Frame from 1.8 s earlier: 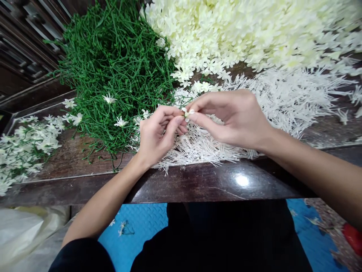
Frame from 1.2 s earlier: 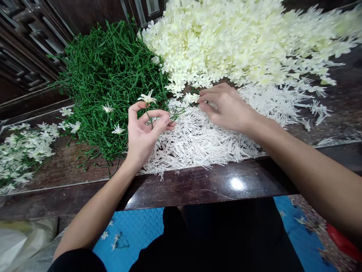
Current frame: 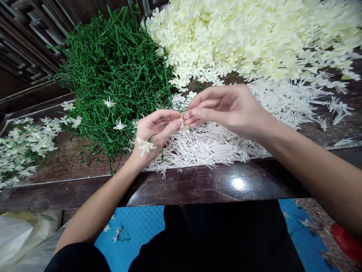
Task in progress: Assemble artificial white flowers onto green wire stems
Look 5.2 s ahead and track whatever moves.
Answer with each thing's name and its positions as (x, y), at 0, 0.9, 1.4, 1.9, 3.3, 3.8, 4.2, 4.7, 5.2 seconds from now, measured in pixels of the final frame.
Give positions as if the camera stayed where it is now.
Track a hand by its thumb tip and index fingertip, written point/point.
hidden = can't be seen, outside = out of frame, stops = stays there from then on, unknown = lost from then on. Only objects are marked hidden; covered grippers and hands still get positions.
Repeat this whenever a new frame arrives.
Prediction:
green wire stem with white blossom: (148, 143) (147, 138) (148, 142) (150, 142) (151, 143) (149, 141) (150, 142) (136, 139) (140, 144)
small white flower: (183, 123) (181, 122) (184, 123) (184, 124) (185, 124) (184, 123) (185, 121) (188, 138) (185, 168)
white plastic stamen: hidden (192, 114) (186, 121) (186, 122) hidden hidden hidden hidden hidden
left hand: (186, 125)/(181, 118) (183, 120)/(177, 117) (185, 123)/(182, 119) (186, 126)/(185, 121) (190, 129)/(186, 121) (189, 126)/(181, 122) (187, 127)/(182, 123) (164, 102)/(164, 99) (170, 109)/(166, 100)
right hand: (190, 120)/(190, 115) (195, 116)/(193, 121) (189, 128)/(188, 131) (188, 126)/(187, 131) (184, 126)/(194, 125) (185, 125)/(192, 117) (182, 129)/(188, 130) (189, 147)/(189, 148) (186, 171)/(186, 175)

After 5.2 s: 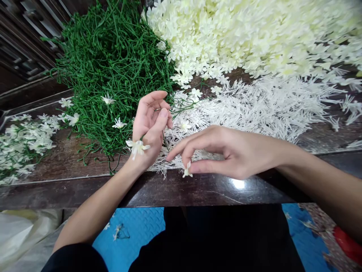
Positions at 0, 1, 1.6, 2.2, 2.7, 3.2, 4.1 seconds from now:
green wire stem with white blossom: (139, 144) (172, 143) (170, 141) (176, 139) (177, 142) stops
small white flower: (187, 171) (201, 103) (193, 117) (191, 122) (190, 125) (190, 125) (188, 129)
left hand: (172, 106)/(167, 97) (189, 130)/(188, 130) (183, 125)/(187, 122) (174, 129)/(187, 128) (179, 131)/(189, 131) (181, 132)/(187, 133) (184, 135)/(186, 137)
right hand: (189, 173)/(188, 177) (199, 115)/(201, 113) (196, 122)/(198, 128) (194, 125)/(193, 132) (191, 130)/(190, 137) (188, 131)/(189, 135) (191, 131)/(186, 141)

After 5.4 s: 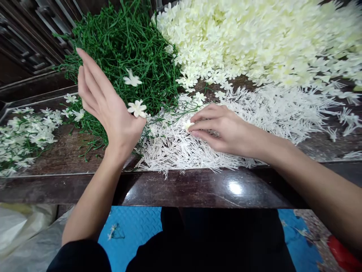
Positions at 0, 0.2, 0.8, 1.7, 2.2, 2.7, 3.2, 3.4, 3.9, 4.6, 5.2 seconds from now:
green wire stem with white blossom: (136, 106) (156, 110) hidden hidden hidden hidden hidden hidden hidden hidden hidden
small white flower: (132, 79) (147, 93) hidden hidden hidden hidden hidden hidden hidden hidden hidden
small white flower: (189, 125) (193, 109) (192, 95) (180, 120) (181, 115) (190, 118) (192, 122) (193, 122) (192, 122) (192, 124) (191, 120)
left hand: (147, 94)/(94, 42) (177, 111)/(140, 53) (155, 111)/(171, 105) (188, 125)/(187, 118) (181, 117)/(183, 114) (191, 120)/(188, 117) (191, 123)/(192, 120) (193, 123)/(193, 122) (193, 123)/(190, 120) (192, 127)/(193, 124) (198, 126)/(187, 123)
right hand: (192, 135)/(188, 137) (198, 119)/(190, 120) (203, 110)/(192, 103) (200, 118)/(194, 123) (200, 119)/(197, 121) (196, 125)/(192, 127) (198, 128)/(196, 129) (199, 126)/(198, 128) (197, 127)/(196, 128) (193, 136)/(193, 136) (196, 131)/(200, 135)

